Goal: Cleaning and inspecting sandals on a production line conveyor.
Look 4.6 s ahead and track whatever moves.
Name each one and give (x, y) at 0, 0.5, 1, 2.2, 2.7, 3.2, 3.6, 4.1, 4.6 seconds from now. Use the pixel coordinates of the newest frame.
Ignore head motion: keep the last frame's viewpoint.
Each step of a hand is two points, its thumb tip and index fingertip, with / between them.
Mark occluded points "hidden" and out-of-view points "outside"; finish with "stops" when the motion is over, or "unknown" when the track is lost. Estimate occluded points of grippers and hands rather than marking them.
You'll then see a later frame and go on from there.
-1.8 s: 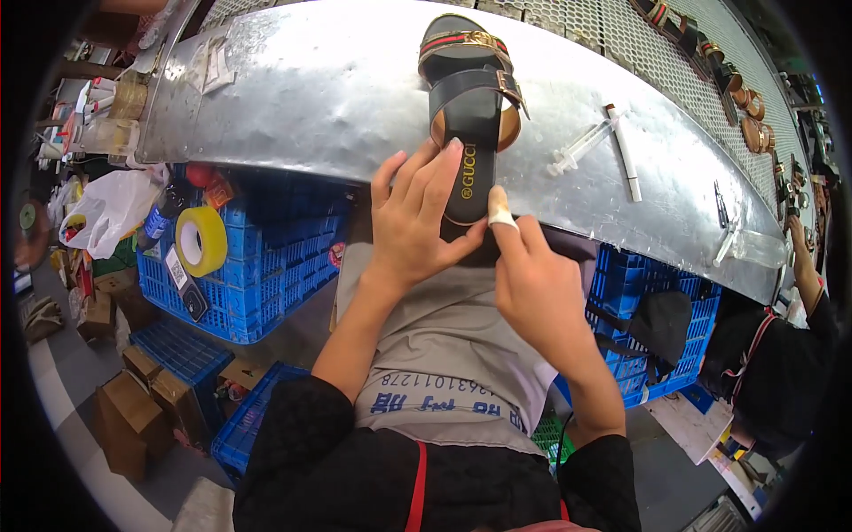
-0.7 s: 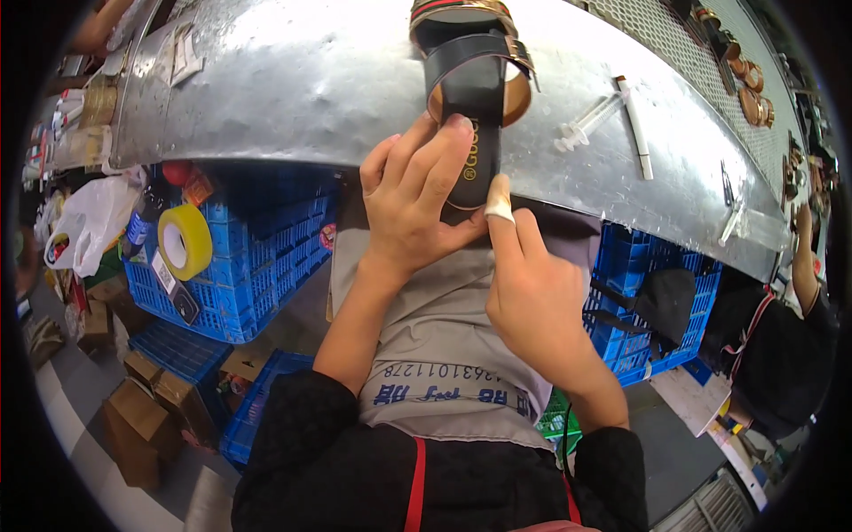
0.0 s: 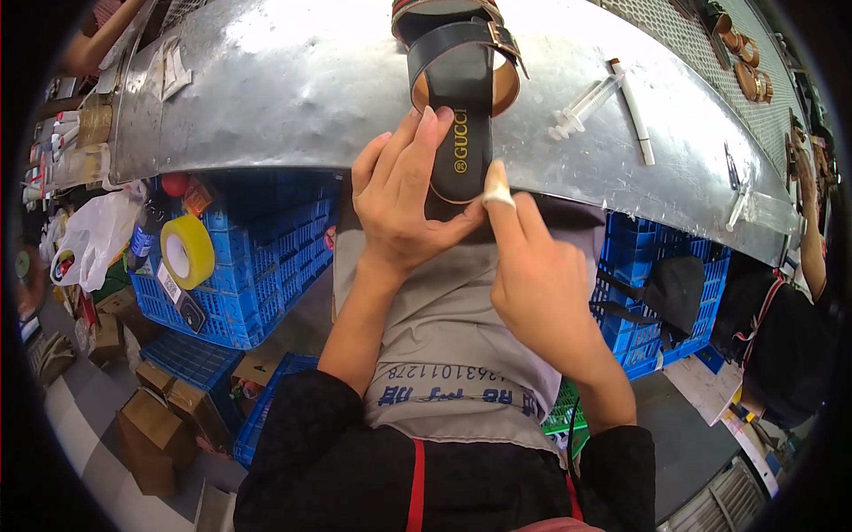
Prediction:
black sandal with striped strap and gold buckle: (457, 90) (460, 85) (453, 85) (483, 131) (481, 126) (480, 124) (490, 122) (505, 110) (495, 100)
stained white cleaning cloth: (498, 186) (484, 141) (472, 156) (465, 210) (477, 195) (484, 180) (451, 220) (666, 112) (645, 53)
left hand: (478, 184)/(429, 112) (474, 174)/(432, 110) (474, 181)/(433, 115) (430, 221)/(429, 124) (440, 203)/(428, 113) (445, 197)/(430, 112) (450, 194)/(433, 112) (459, 195)/(452, 119) (441, 191)/(408, 118)
right hand: (504, 250)/(494, 200) (486, 218)/(484, 162) (475, 221)/(478, 190) (483, 254)/(450, 197) (498, 244)/(461, 183) (510, 236)/(469, 173) (501, 267)/(443, 218) (712, 68)/(717, 26) (679, 23)/outside

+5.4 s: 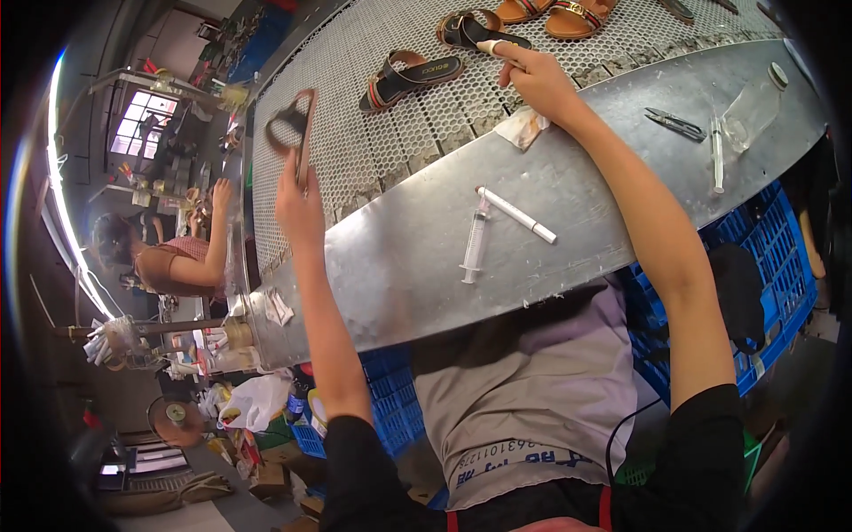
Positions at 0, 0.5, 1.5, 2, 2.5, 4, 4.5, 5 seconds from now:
black sandal with striped strap and gold buckle: (296, 133) (338, 114) (307, 151) hidden hidden hidden hidden hidden
black sandal with striped strap and gold buckle: (410, 80) (410, 80) (380, 277) (385, 303) (399, 289) (449, 420) (440, 423) (440, 415)
left hand: (313, 171)/(291, 152) (378, 130)/(362, 121) (381, 305)/(374, 293) (431, 334)/(429, 316) (442, 332)/(454, 310) (473, 384)/(475, 372) (460, 397)/(459, 382) (463, 374)/(472, 359)

